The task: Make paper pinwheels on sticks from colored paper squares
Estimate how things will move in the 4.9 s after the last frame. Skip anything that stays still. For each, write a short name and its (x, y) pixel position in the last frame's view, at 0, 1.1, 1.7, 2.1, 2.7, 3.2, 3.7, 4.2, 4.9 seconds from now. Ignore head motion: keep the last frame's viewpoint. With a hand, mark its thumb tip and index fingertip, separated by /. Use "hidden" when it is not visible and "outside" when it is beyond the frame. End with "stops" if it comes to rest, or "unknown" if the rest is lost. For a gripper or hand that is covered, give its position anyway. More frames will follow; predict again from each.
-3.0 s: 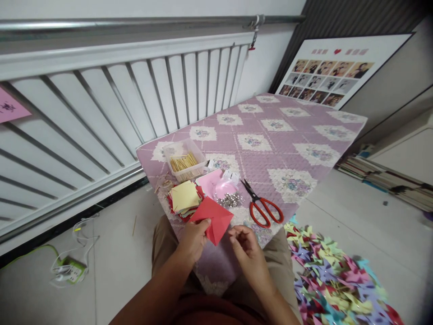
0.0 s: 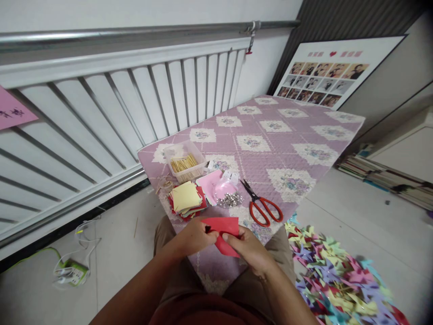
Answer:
red paper pinwheel: (223, 233) (225, 223) (222, 221) (221, 222) (212, 215) (214, 217) (216, 217) (217, 218) (213, 216)
left hand: (215, 234)/(214, 238) (220, 236)/(217, 233) (220, 223)/(216, 223) (220, 223)/(215, 222) (207, 213)/(205, 212) (211, 217)/(209, 216) (214, 220)/(211, 218) (217, 221)/(214, 221) unknown
right hand: (221, 233)/(216, 227) (221, 224)/(221, 223) (219, 223)/(218, 219) (219, 223)/(216, 218) (221, 237)/(220, 227) (220, 235)/(216, 230) (220, 227)/(221, 236) (221, 226)/(221, 235) (228, 229)/(229, 228)

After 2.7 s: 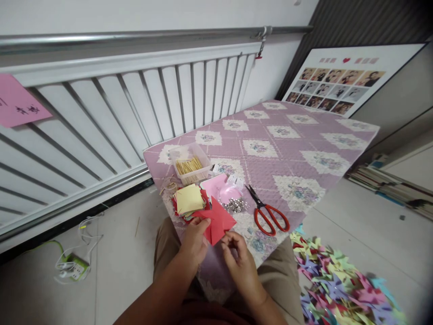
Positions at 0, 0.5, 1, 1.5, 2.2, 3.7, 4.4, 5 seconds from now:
red paper pinwheel: (216, 220) (219, 223) (221, 223) (221, 224) (218, 221) (220, 233) (220, 231) (220, 228)
left hand: (212, 219)/(209, 217) (216, 223)/(213, 222) (219, 226)/(216, 224) (222, 228)/(218, 227) unknown
right hand: (224, 244)/(224, 234) (224, 241)/(220, 236) (224, 234)/(225, 243) (225, 233)/(225, 242) (232, 236)/(234, 235) (225, 235)/(228, 244) (224, 230)/(229, 239) (222, 228)/(231, 205)

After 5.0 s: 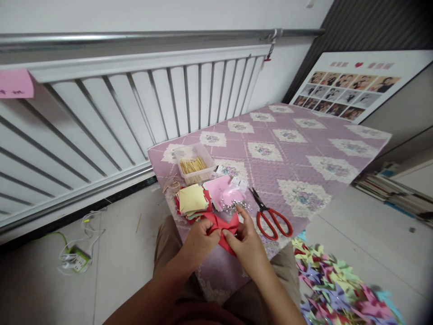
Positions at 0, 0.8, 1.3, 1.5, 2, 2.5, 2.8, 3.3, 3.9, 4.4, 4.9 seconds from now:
red paper pinwheel: (223, 229) (222, 231) (220, 234) (211, 232) (210, 229) (211, 229) (210, 228) (210, 229) (214, 229) stops
small silver pin: hidden hidden hidden hidden hidden hidden (231, 204) (227, 237) (218, 238) stops
right hand: (225, 229)/(234, 206) (223, 230)/(232, 205) (220, 233)/(227, 209) (237, 218)/(239, 206) (230, 198)/(232, 199) (228, 198)/(230, 193) (233, 202)/(233, 207) (227, 233)/(232, 243) (221, 239)/(218, 241) stops

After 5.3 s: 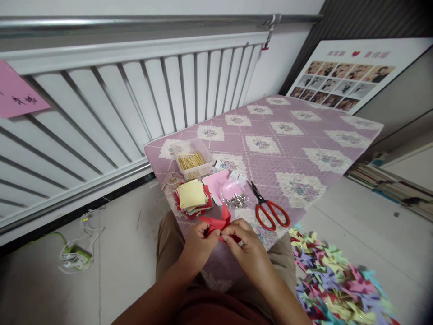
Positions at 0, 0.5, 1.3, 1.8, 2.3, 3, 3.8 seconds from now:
red paper pinwheel: (218, 223) (218, 227) (224, 234) (227, 236) (230, 238) (235, 237) (231, 236)
left hand: (217, 231)/(221, 230) (216, 234)/(222, 230) (216, 236)/(220, 237) (216, 237)/(220, 238) (218, 239)/(221, 240) (222, 238)/(227, 237) (218, 239)/(225, 238)
right hand: (225, 234)/(222, 240) (225, 234)/(227, 241) (222, 237)/(219, 233) (225, 239)/(222, 233) (229, 239)/(224, 235) (234, 238)/(229, 238) (229, 237)/(225, 237)

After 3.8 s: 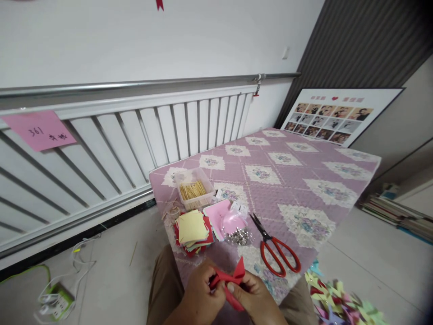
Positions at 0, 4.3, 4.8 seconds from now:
right hand: (226, 282)/(223, 282) (187, 183)/(189, 181) (190, 182)/(190, 190)

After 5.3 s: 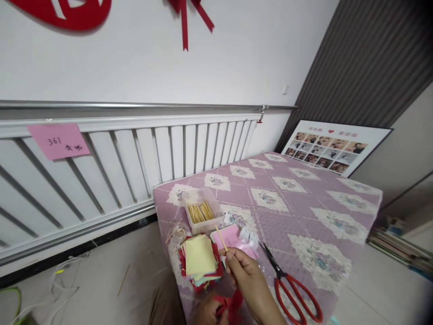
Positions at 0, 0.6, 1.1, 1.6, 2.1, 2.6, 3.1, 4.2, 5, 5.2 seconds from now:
red paper pinwheel: (230, 306) (230, 308) (229, 308) (227, 307) (234, 287) (221, 277) (222, 294) outside (231, 308) (230, 309)
thin wooden stick: (222, 240) (242, 258) (243, 261) (249, 258) (249, 297) (257, 298) (251, 295) outside outside outside
left hand: (225, 315)/(230, 308) (224, 313)/(231, 307) (224, 314)/(231, 309) (224, 310)/(226, 309) (230, 287)/(225, 267) (216, 281)/(213, 270) (219, 294)/(216, 277) outside/(249, 318) (228, 308)/(227, 305) (226, 309)/(227, 306)
right hand: (225, 250)/(221, 259) (248, 272)/(239, 276) (249, 274)/(249, 285) (257, 276)/(255, 275) (253, 302)/(253, 307) (269, 305)/(270, 317) (274, 300)/(271, 311) (259, 322)/outside (240, 320)/outside (242, 317)/outside

